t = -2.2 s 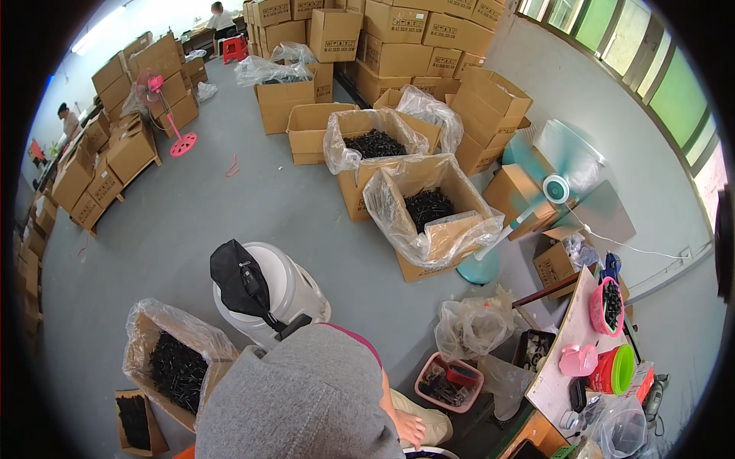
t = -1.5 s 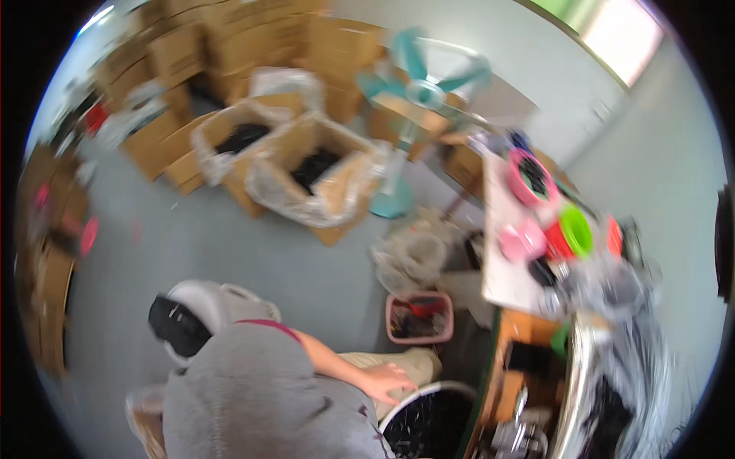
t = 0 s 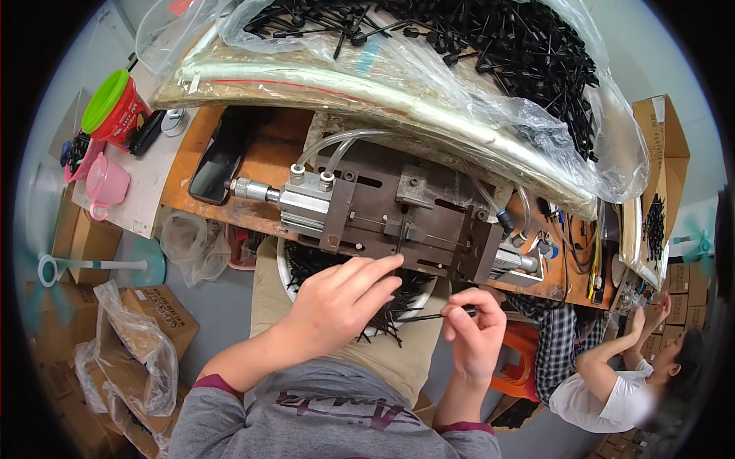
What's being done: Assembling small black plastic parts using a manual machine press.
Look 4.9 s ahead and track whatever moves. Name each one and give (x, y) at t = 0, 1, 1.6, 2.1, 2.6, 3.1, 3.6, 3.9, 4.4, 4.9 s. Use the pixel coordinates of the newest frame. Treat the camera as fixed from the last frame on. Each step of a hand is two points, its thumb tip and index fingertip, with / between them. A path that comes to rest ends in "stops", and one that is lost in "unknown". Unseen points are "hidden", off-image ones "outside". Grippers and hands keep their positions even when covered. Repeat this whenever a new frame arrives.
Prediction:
white bucket of black parts: (354, 281) (354, 281) (354, 281) (354, 281) (354, 281) (349, 267) (352, 282) (358, 286) stops
black plastic stem: (439, 314) (429, 301) (400, 224) (392, 211) hidden hidden hidden hidden hidden hidden
left hand: (384, 299)/(393, 282) (385, 280)/(394, 267) (356, 347)/(363, 334) (351, 322)/(356, 312) (308, 281)/(310, 266) (266, 240)/(258, 223) (285, 266)/(270, 246) (291, 273)/(273, 249) (293, 274)/(275, 250) (315, 317)/(316, 309)
right hand: (448, 312)/(453, 295) (416, 319)/(429, 304) (393, 288)/(396, 274) (378, 280)/(387, 271) (351, 312)/(357, 299) (363, 316)/(372, 295) (369, 328)/(397, 292) (372, 315)/(390, 282) (374, 300)/(382, 264) (390, 326)/(397, 304)

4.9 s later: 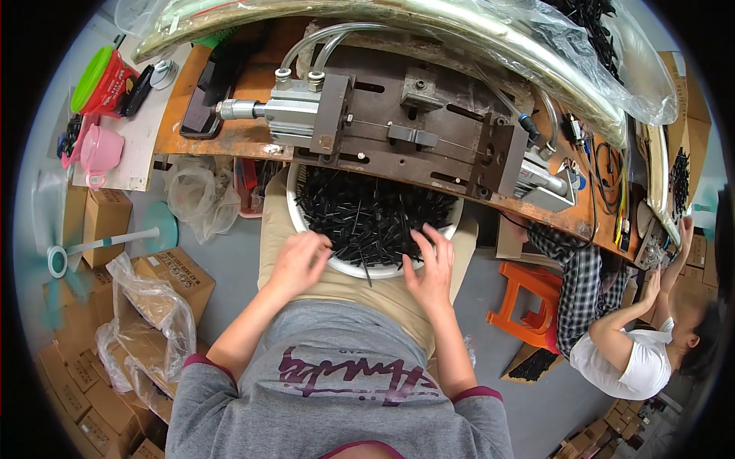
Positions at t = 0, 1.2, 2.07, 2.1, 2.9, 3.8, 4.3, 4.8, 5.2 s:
clear plastic bag of black parts: (563, 32) (563, 32) outside outside outside outside outside stops
left hand: (325, 253)/(325, 244) (353, 253)/(369, 245) (414, 189)/(458, 179) (430, 169)/(473, 152) (475, 34)/(468, 16) (462, 17)/outside (359, 270)/(368, 252) (326, 266)/(326, 249) (317, 268)/(318, 254)
right hand: (406, 260)/(413, 234) (451, 245)/(456, 237) unknown

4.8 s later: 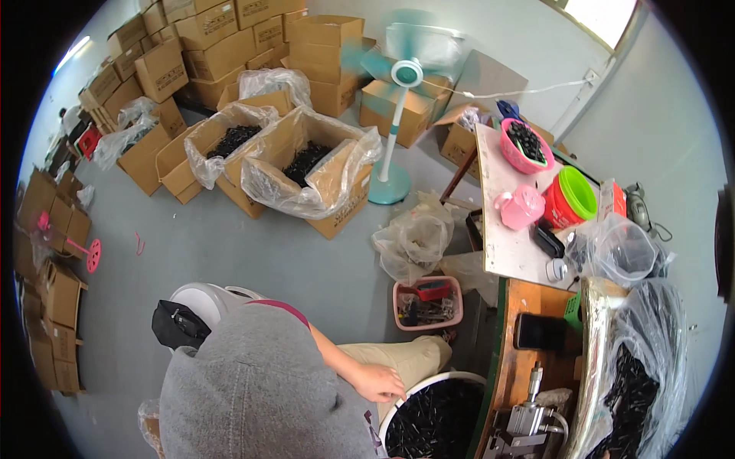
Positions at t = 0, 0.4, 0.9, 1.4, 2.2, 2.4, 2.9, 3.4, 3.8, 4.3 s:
black plastic stem: hidden hidden hidden hidden (596, 455) outside outside outside outside outside
black plastic stem: hidden hidden hidden hidden hidden hidden hidden (596, 444) (599, 437) outside
black plastic stem: hidden hidden hidden hidden hidden hidden hidden hidden (594, 440) outside
left hand: (389, 401)/(402, 401) (389, 396)/(401, 397) (390, 396)/(398, 399) (392, 392)/(397, 395) (391, 393)/(405, 396) (405, 414)/(425, 419) outside outside outside outside
right hand: outside/(603, 447) outside/(605, 449) outside (598, 447)/(617, 425) outside/(598, 458) outside outside (590, 456)/(601, 449) (590, 448)/(599, 442) outside

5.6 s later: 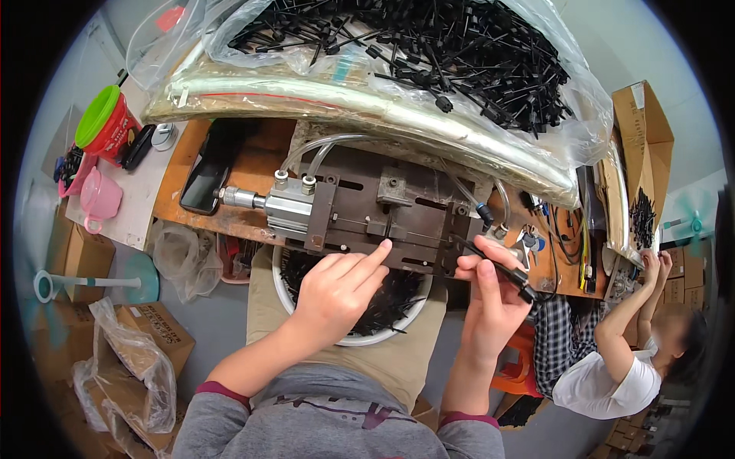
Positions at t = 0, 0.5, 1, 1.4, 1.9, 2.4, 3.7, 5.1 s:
black plastic stem: (388, 225) (389, 220) (398, 248) (341, 286) (359, 353) (391, 311) (285, 344) (316, 397)
black plastic stem: (494, 262) (454, 298) (432, 296) (406, 300) (396, 281) (390, 221) (390, 221) hidden
black plastic stem: (508, 278) (475, 325) (441, 335) (413, 342) (403, 334) (464, 312) (345, 272) (385, 324)
left hand: (375, 284)/(377, 272) (375, 282)/(381, 265) (384, 297)/(387, 280) (374, 325)/(374, 276) (386, 331)/(394, 302) (371, 280)/(377, 265) (347, 326)/(346, 301) (357, 368)/(365, 356)
right hand: (484, 262)/(484, 244) (431, 285)/(452, 280) (418, 288)/(431, 292) (395, 301)/(402, 297) (394, 299)/(402, 287) (458, 362)/(464, 282) (377, 278)/(383, 265) (415, 282)/(394, 297)

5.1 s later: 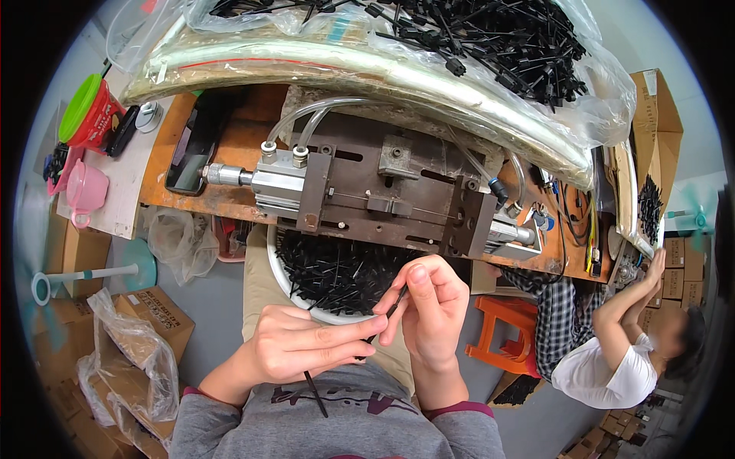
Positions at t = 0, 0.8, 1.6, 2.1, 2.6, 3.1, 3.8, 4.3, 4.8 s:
black plastic stem: (315, 392) (321, 388) (403, 291) (408, 284) (400, 308) (398, 305) (404, 297) (399, 300) hidden
black plastic stem: (388, 312) (382, 316) (392, 193) (391, 205) hidden hidden hidden hidden hidden
left hand: (358, 359)/(367, 347) (353, 350)/(363, 340) (375, 259)/(380, 242) (386, 284)/(396, 257) (376, 342)/(389, 320) (374, 341)/(385, 323) (373, 342)/(383, 326) (371, 343)/(382, 326) (366, 388)/(379, 380)
right hand: (422, 265)/(398, 282) (409, 277)/(391, 282) (418, 289)/(414, 277) (433, 280)/(432, 274) (440, 275)/(428, 279) (428, 272)/(412, 277) (451, 262)/(408, 258) (425, 274)/(402, 266) (568, 239)/(557, 234)

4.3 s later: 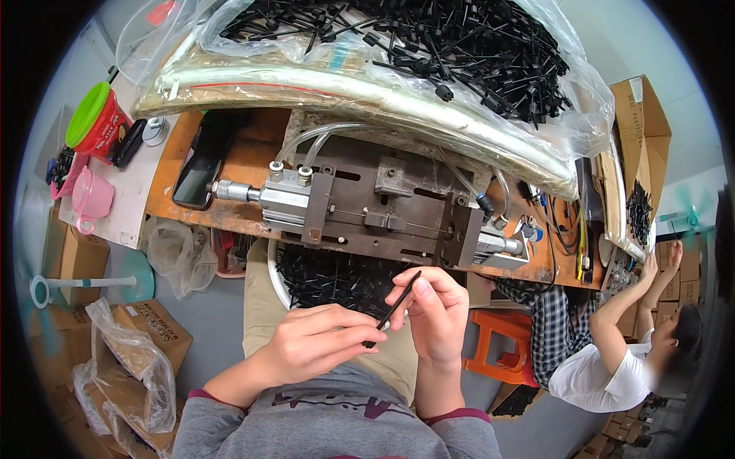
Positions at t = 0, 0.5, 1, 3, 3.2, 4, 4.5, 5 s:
left hand: (370, 348)/(380, 331) (366, 391)/(378, 382) (113, 63)/(106, 60) (379, 124)/(383, 96) (348, 121)/(352, 93) (216, 118)/(218, 92) (143, 155)/(144, 130) (368, 347)/(380, 326)
right hand: (418, 282)/(397, 276) (552, 246)/(541, 242) (491, 282)/(476, 279) (391, 306)/(387, 293) unknown

